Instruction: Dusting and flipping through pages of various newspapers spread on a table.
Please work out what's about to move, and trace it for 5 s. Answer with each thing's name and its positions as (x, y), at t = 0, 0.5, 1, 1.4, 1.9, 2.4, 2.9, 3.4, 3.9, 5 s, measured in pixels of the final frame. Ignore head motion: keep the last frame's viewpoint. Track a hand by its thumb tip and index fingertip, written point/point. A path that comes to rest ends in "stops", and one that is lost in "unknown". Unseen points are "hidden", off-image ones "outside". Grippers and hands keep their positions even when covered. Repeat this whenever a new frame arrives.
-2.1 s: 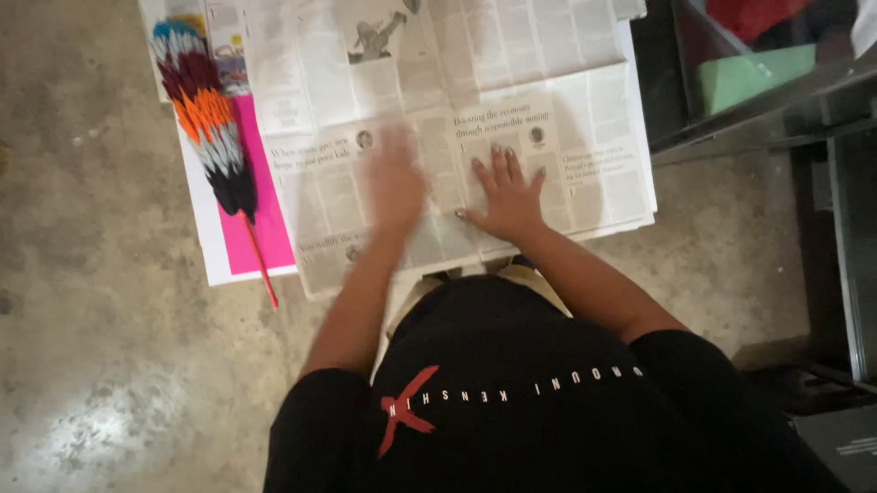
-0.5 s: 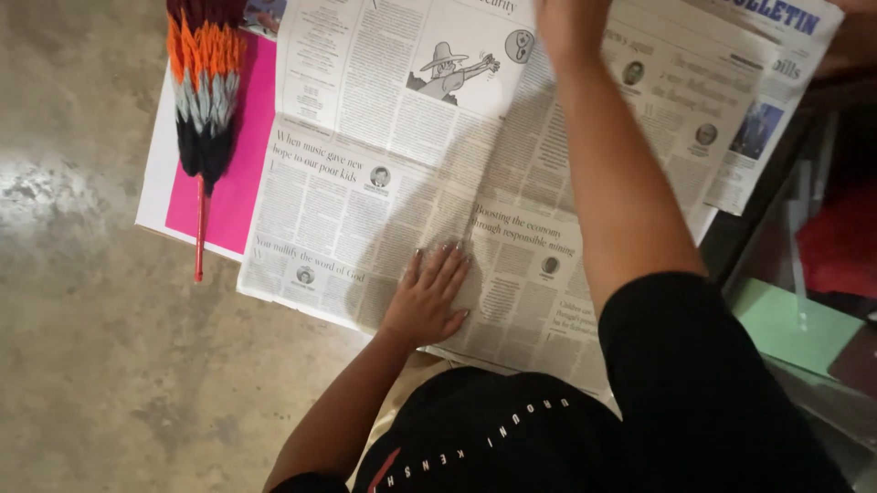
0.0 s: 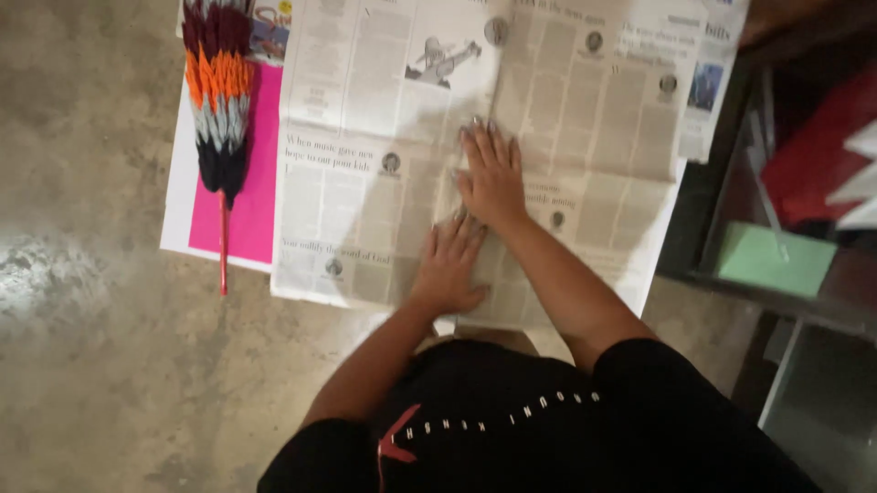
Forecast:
multicolored yarn duster with red handle: (221, 126) (226, 91) (445, 227) (286, 193) (302, 199) (407, 98) (304, 20) (509, 88) (562, 111) (580, 266)
left hand: (480, 286)/(474, 230) (244, 240)/(202, 239) (312, 314)/(311, 308) (248, 324)/(246, 324) (248, 319)/(243, 317) (293, 189)/(291, 181) (241, 157)/(249, 156) (427, 254)/(431, 235) (425, 273)/(431, 230) (427, 272)/(431, 229)
right hand: (459, 173)/(467, 130) (466, 262)/(475, 226) (460, 262)/(472, 226) (457, 266)/(466, 229) (458, 265)/(467, 228) (459, 266)/(466, 229) (458, 268)/(468, 231) (435, 222)/(433, 211) (581, 235)/(589, 203) (568, 371)/(575, 347)

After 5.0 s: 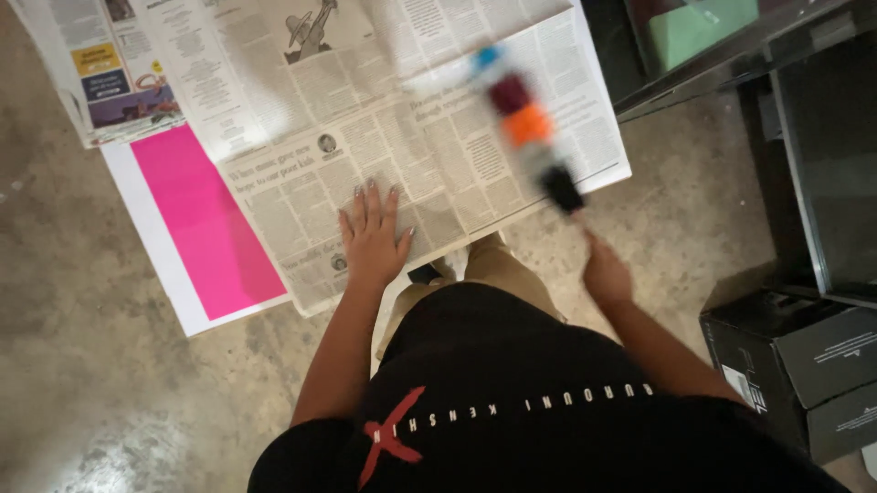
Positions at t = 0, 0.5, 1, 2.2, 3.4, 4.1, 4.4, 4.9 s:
multicolored yarn duster with red handle: (540, 155) (309, 142) (169, 238) (173, 247) stops
open broadsheet newspaper: (400, 85) (400, 85) (390, 83) (393, 81) (390, 85) (382, 112) (380, 111) (383, 100)
left hand: (410, 231)/(392, 191) (411, 206)/(415, 199) (215, 310)/(209, 310) (425, 182)/(401, 132) (471, 210)/(455, 165) (458, 169)/(457, 165) (440, 180)/(433, 177) (417, 176)/(391, 191)
right hand: (589, 257)/(583, 234) (432, 229)/(422, 213) (586, 148)/(608, 133) (597, 146)/(608, 143) (573, 138)/(587, 145) (441, 231)/(456, 217) (488, 155)/(520, 123) (513, 114)/(519, 94)

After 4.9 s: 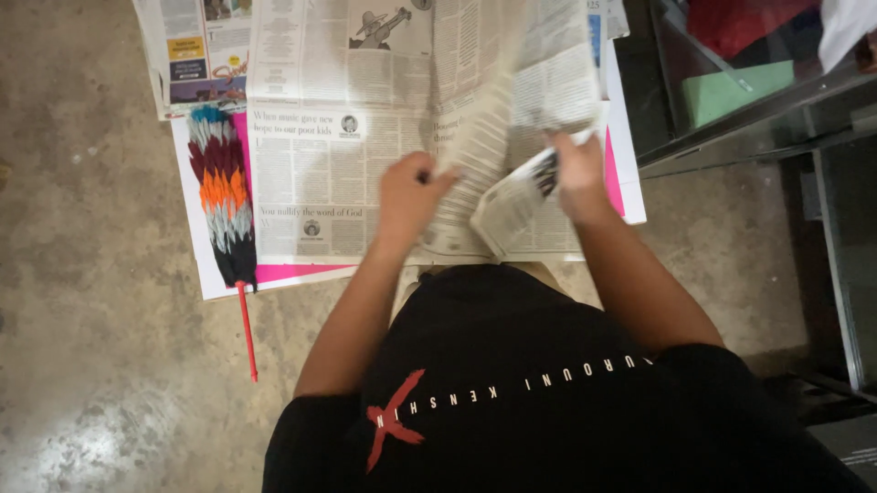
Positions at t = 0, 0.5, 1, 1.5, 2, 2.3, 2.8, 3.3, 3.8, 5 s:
multicolored yarn duster with red handle: (229, 220) (229, 220) (229, 220) (229, 220) (229, 220) (229, 220) (234, 219) (370, 206) (355, 230) (235, 39)
open broadsheet newspaper: (433, 107) (429, 89) (434, 95) (434, 110) (429, 107) (413, 85) (430, 73) stops
left hand: (457, 177)/(430, 189) (275, 210)/(278, 225) (286, 220)/(279, 235) (468, 183)/(449, 143) (478, 231)/(459, 185) (458, 210)/(434, 166) (275, 300)/(251, 303) (348, 289)/(347, 287) (329, 308)/(326, 308) (258, 139)/(254, 142)
right hand: (554, 133)/(561, 116) (612, 107)/(608, 107) (611, 98)/(620, 87) (439, 99)/(422, 68) (419, 103)/(409, 73) (465, 168)/(460, 129) (463, 230)/(451, 199) (461, 233)/(450, 202) stops

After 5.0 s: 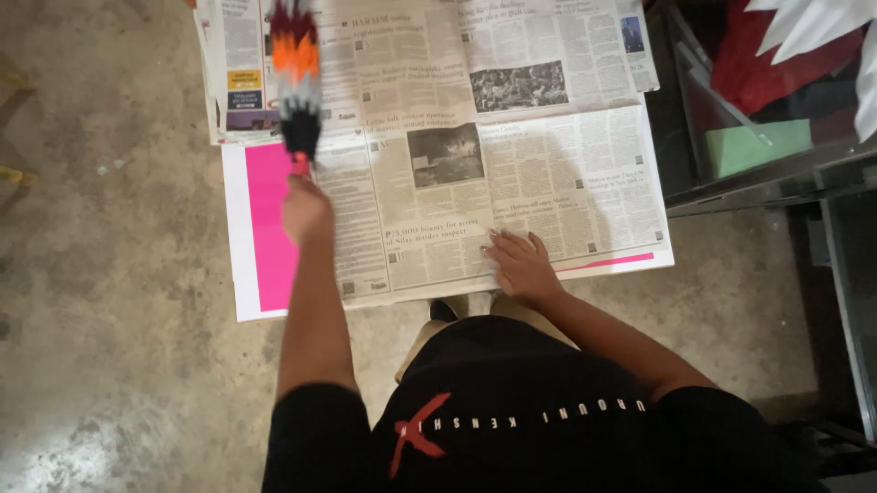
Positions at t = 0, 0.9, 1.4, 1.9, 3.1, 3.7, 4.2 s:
multicolored yarn duster with red handle: (297, 90) (525, 89) (526, 140) (551, 229) (252, 246) (250, 268) (250, 268)
left hand: (306, 180)/(302, 182) (502, 267)/(494, 218) (500, 265)/(483, 214) (501, 265)/(482, 214) (276, 318)/(263, 315) (470, 294)/(472, 261) (478, 288)/(475, 257)
right hand: (496, 274)/(487, 251) (568, 180)/(570, 152) (585, 228)/(576, 193) (609, 326)/(600, 285) (657, 234)/(676, 230) (665, 236)/(673, 226) (683, 221)/(684, 220)

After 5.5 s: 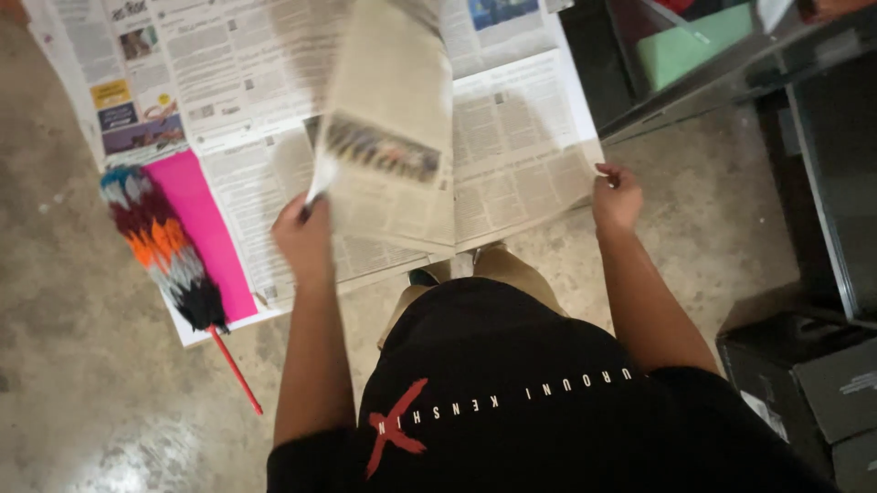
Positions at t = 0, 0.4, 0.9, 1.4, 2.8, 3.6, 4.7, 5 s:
multicolored yarn duster with red handle: (173, 267) (173, 267) (173, 267) (173, 267) (173, 267) (173, 267) (370, 203) (257, 254)
open broadsheet newspaper: (445, 89) (394, 101) (381, 106) (387, 93) (375, 89) stops
left hand: (321, 202)/(320, 194) (290, 274)/(282, 273) (270, 290)/(251, 279) (291, 285)/(271, 284) (286, 269)/(262, 261) (398, 124)/(368, 82) (343, 289)/(341, 282) (274, 324)/(276, 326)
right hand: (596, 179)/(600, 166) (454, 192)/(445, 159) (411, 185)/(417, 150) (402, 195)/(424, 140) (399, 197)/(390, 158) (404, 246)/(400, 199) (418, 213)/(407, 179) (418, 210)/(409, 179)

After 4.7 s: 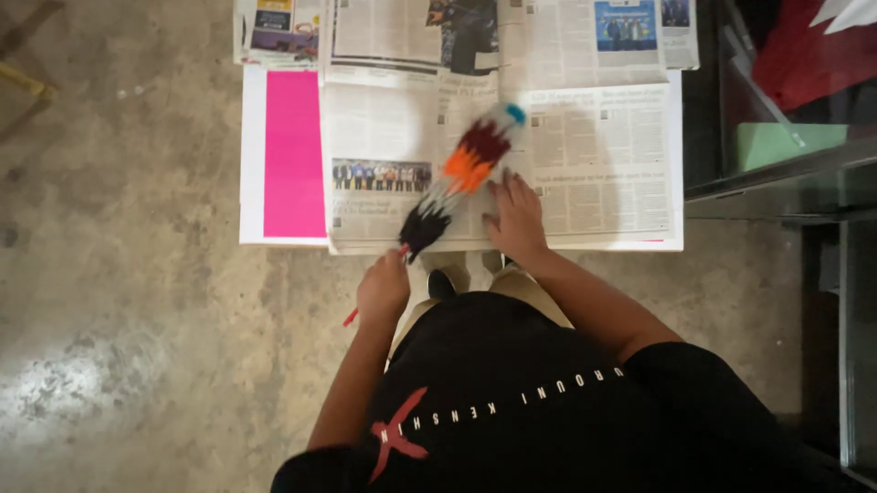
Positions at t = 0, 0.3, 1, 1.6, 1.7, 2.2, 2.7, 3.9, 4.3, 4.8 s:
multicolored yarn duster with red handle: (448, 193) (324, 201) (372, 104) (388, 49) (337, 53) (449, 8) (643, 31) (626, 165) (691, 176) (362, 93)
left hand: (392, 264)/(391, 257) (316, 272)/(315, 275) (323, 193)/(318, 182) (327, 125)/(324, 117) (308, 130)/(305, 125) (467, 141)/(469, 126) (503, 229)/(508, 186) (501, 214)/(493, 173) (494, 209)/(494, 172) (371, 194)/(375, 185)
right hand: (490, 219)/(493, 183) (491, 216)/(494, 184) (489, 223)/(489, 190) (486, 229)/(487, 194) (484, 230)/(485, 195) (474, 181)/(472, 158) (630, 165)/(644, 132) (614, 307)/(623, 285) (648, 292)/(661, 273) (518, 219)/(515, 201)

